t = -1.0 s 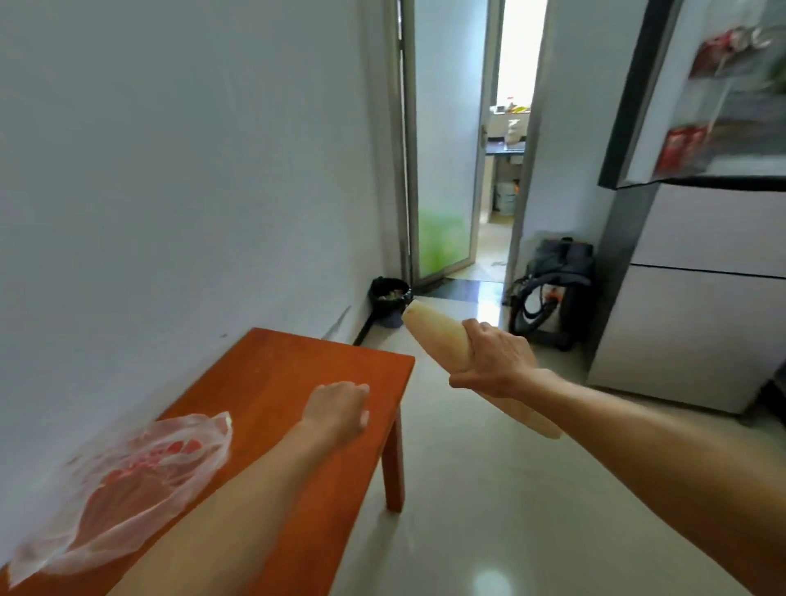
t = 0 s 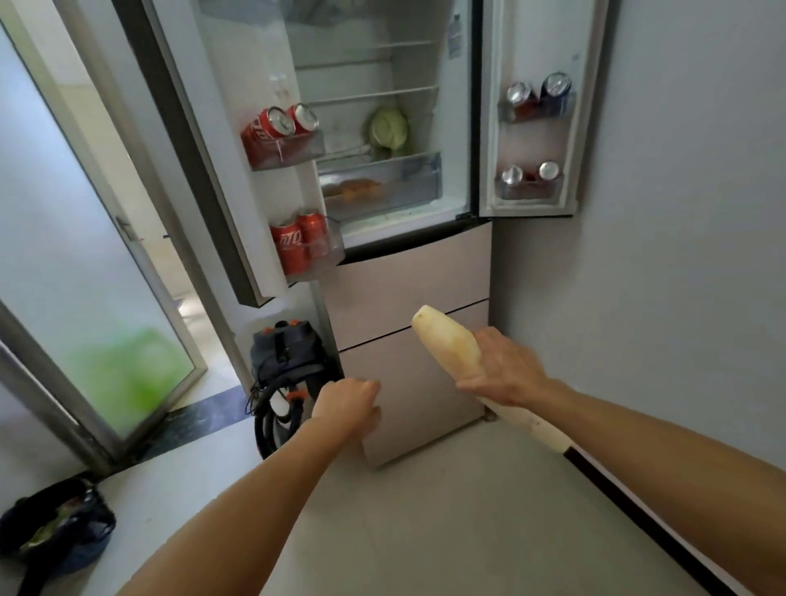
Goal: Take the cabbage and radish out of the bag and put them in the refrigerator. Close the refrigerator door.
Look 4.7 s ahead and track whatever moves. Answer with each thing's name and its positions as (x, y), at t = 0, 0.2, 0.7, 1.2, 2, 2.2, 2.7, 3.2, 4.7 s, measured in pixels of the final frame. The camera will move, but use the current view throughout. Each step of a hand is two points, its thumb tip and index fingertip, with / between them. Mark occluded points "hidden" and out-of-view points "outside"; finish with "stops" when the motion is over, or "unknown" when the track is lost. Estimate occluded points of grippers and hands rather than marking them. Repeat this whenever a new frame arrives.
white radish: (489, 379) (482, 297) (437, 187) (404, 150) (329, 153) stops
left refrigerator door with torn papers: (227, 135) (227, 135) (227, 135) (227, 135) (227, 135) (227, 135) (227, 135) (227, 135) (235, 119)
left hand: (378, 402)/(371, 394) (389, 327)/(381, 321) (384, 199)/(380, 198) (350, 166)/(342, 165) (337, 167)/(326, 171) (334, 167)/(323, 171) (332, 173)/(321, 175) (352, 186)/(348, 186) (244, 248)/(228, 243)
right hand: (453, 386)/(466, 339) (451, 308)/(467, 269) (416, 195)/(428, 166) (381, 152)/(387, 133) (306, 145)/(311, 148) (301, 146)/(308, 147) (326, 140)/(332, 149) (377, 163)/(377, 159) (294, 244)/(302, 247)

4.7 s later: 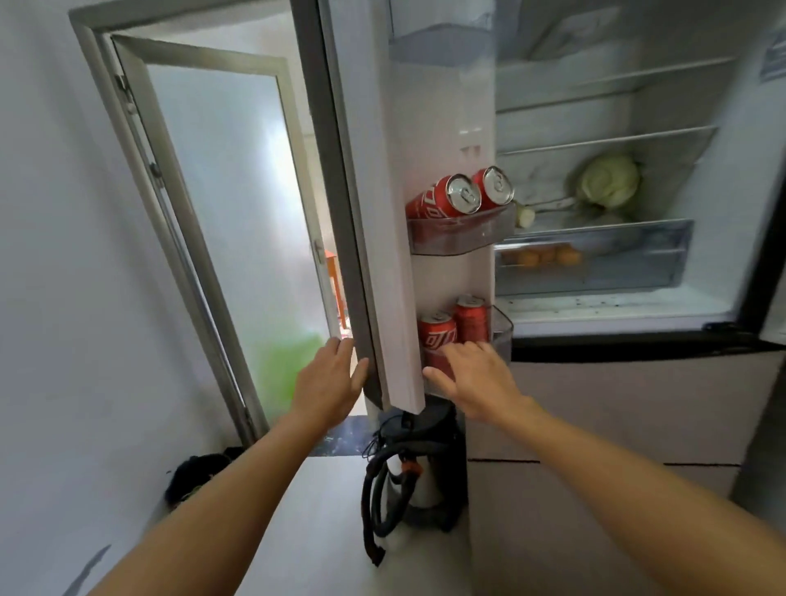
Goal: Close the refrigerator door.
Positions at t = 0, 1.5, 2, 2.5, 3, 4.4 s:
left refrigerator door with torn papers: (405, 184) (569, 158) (549, 170) (537, 162) (606, 162) (606, 162)
left hand: (364, 354)/(352, 339) (571, 263)/(564, 227) (565, 261)/(568, 230) (568, 260)/(568, 239) outside outside
right hand: (426, 367)/(442, 360) (612, 264)/(630, 224) (604, 248)/(621, 218) (640, 260)/(652, 232) outside outside

